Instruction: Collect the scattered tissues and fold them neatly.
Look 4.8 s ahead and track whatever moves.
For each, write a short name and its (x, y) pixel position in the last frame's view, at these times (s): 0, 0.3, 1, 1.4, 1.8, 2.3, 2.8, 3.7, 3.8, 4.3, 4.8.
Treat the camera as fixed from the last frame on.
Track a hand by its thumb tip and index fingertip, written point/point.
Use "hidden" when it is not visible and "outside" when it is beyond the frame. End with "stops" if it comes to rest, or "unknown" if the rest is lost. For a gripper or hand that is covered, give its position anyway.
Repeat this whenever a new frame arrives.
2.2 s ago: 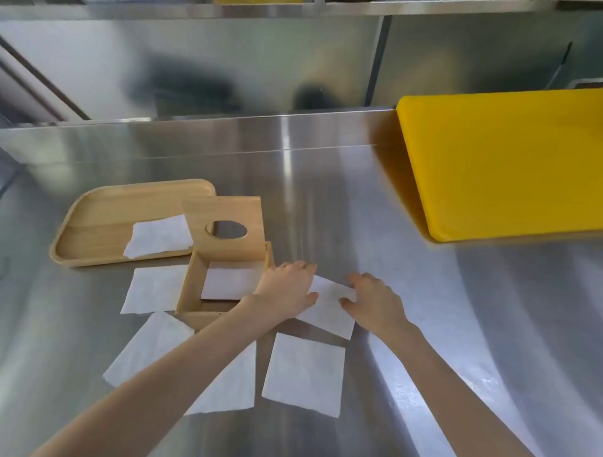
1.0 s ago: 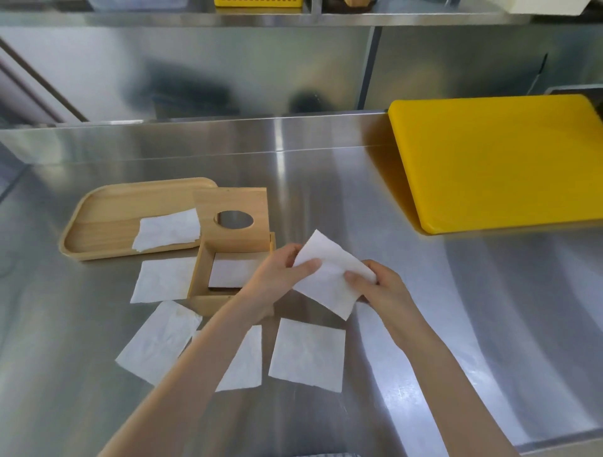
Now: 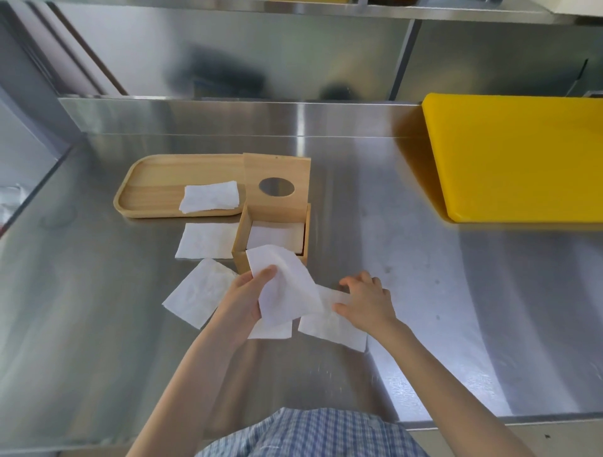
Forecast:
white paper tissue: (285, 285) (280, 296) (278, 321) hidden hidden hidden hidden hidden hidden hidden hidden
white paper tissue: (333, 320) (333, 318) (309, 284) (298, 308) (278, 320) (218, 323) (200, 306) hidden hidden hidden hidden
white paper tissue: (271, 328) (271, 328) (271, 328) (271, 328) (271, 328) (271, 328) (254, 318) (177, 314) (182, 317) (167, 321) (129, 326)
left hand: (275, 265)/(281, 266) (272, 277)/(280, 280) (282, 296)/(296, 294) (268, 284)/(291, 290) (264, 305)/(278, 308) (201, 310)/(217, 311) (180, 294)/(200, 293) (184, 305)/(200, 295) (174, 302)/(197, 296) (153, 311)/(177, 309) (121, 320)/(137, 316)
right hand: (335, 300)/(340, 282) (331, 306)/(340, 291) (319, 280)/(311, 270) (305, 299)/(307, 296) (281, 307)/(283, 305) (261, 296)/(262, 275) (255, 299)/(263, 288) (182, 293)/(184, 289) (184, 295)/(187, 293) (185, 284)/(193, 281) (191, 284)/(173, 276)

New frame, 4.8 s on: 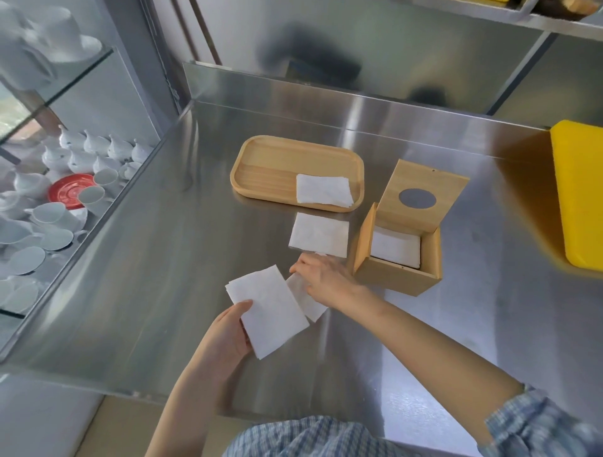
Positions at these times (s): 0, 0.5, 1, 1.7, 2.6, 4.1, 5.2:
white paper tissue: (307, 296) (313, 293) (295, 284) (298, 310) (277, 281) hidden hidden
white paper tissue: (319, 235) (319, 235) (319, 235) (319, 235) (316, 229) (308, 300) (363, 290)
left hand: (254, 300)/(270, 300) (259, 298)/(275, 298) (276, 304)/(291, 296) (281, 292)/(306, 295) (267, 274)/(282, 273) (301, 292)/(320, 296) (345, 275)/(349, 269)
right hand: (310, 277)/(289, 265) (312, 272)/(309, 266) (302, 269)/(297, 258) (295, 289)/(298, 279) (317, 237)/(312, 231) (317, 293)/(322, 287) (385, 297)/(380, 286)

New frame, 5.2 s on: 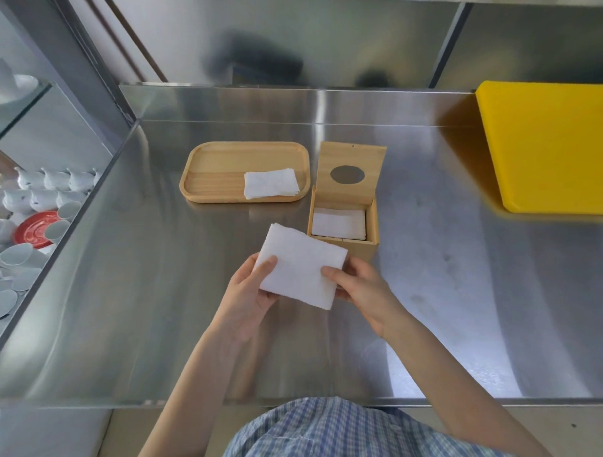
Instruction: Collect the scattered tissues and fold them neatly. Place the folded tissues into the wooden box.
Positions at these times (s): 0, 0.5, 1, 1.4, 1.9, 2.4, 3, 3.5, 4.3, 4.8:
white paper tissue: (301, 266) (336, 245) (343, 219) (343, 223) (345, 221) (341, 220) (332, 227) stops
left hand: (278, 254)/(286, 249) (308, 229)/(309, 232) (318, 205)/(320, 200) (313, 212)/(320, 206) (329, 201)/(325, 196) (332, 229)/(321, 219) (323, 196)/(324, 192) (258, 173)/(255, 169) (253, 178)/(238, 181) (257, 183)/(249, 194)
right hand: (322, 269)/(321, 260) (362, 233)/(371, 224) (368, 209)/(364, 209) (370, 207)/(361, 208) (370, 210)/(363, 204) (354, 225)/(356, 231) (340, 206)/(333, 206) (285, 177)/(285, 170) (277, 185)/(295, 174) (278, 187)/(294, 175)

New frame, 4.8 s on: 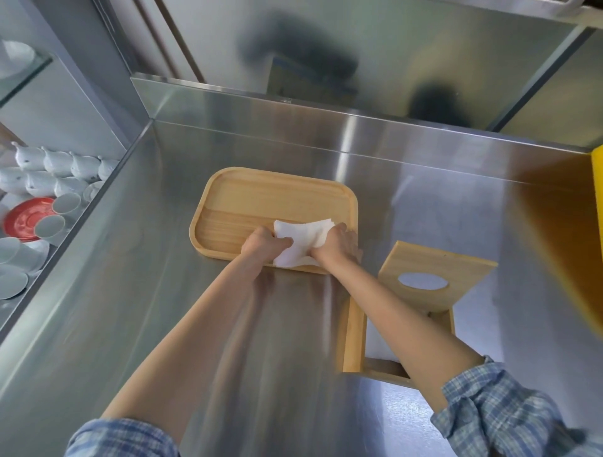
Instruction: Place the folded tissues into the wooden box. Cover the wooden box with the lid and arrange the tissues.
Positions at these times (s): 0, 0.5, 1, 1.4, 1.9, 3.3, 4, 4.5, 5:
small stack of white tissues: (302, 242) (300, 251) (340, 321) (401, 369) (425, 354) (406, 346) (404, 344) (424, 369) (424, 369)
left hand: (289, 241)/(275, 249) (281, 245)/(284, 254) (309, 307)/(318, 307) (363, 344)/(374, 355) (388, 328)/(379, 335) (391, 343)/(373, 324) (391, 343)/(374, 320) (407, 290)/(402, 269) (399, 257)/(400, 227)
right hand: (315, 249)/(336, 232) (305, 251)/(327, 233) (362, 305)/(371, 302) (432, 343)/(431, 334) (462, 333)/(463, 330) (426, 349)/(415, 330) (422, 346)/(418, 349) (479, 311)/(464, 299) (486, 273)/(478, 240)

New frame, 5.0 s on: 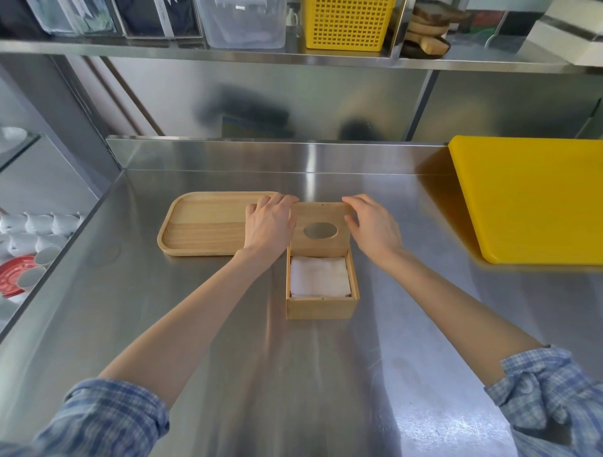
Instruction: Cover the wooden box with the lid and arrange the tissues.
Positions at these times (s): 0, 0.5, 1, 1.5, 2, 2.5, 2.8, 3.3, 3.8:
small stack of white tissues: (319, 277) (319, 277) (319, 277) (319, 277) hidden hidden hidden (317, 269) (310, 266)
wooden box lid with oval hole: (320, 230) (321, 240) (320, 266) stops
left hand: (293, 210)/(294, 194) (292, 231)/(295, 227) (292, 290)/(298, 278) (292, 302)/(298, 290) (297, 266)/(278, 260) (298, 270)/(292, 264) (298, 270)/(292, 264) (299, 270)/(291, 265) (297, 270)/(285, 262)
right hand: (349, 211)/(344, 194) (355, 232)/(348, 228) (352, 289)/(343, 283) (352, 299)/(340, 290) (325, 265)/(319, 258) (317, 268)/(318, 274) (313, 268)/(321, 276) (319, 257)/(318, 258) (322, 253)/(319, 254)

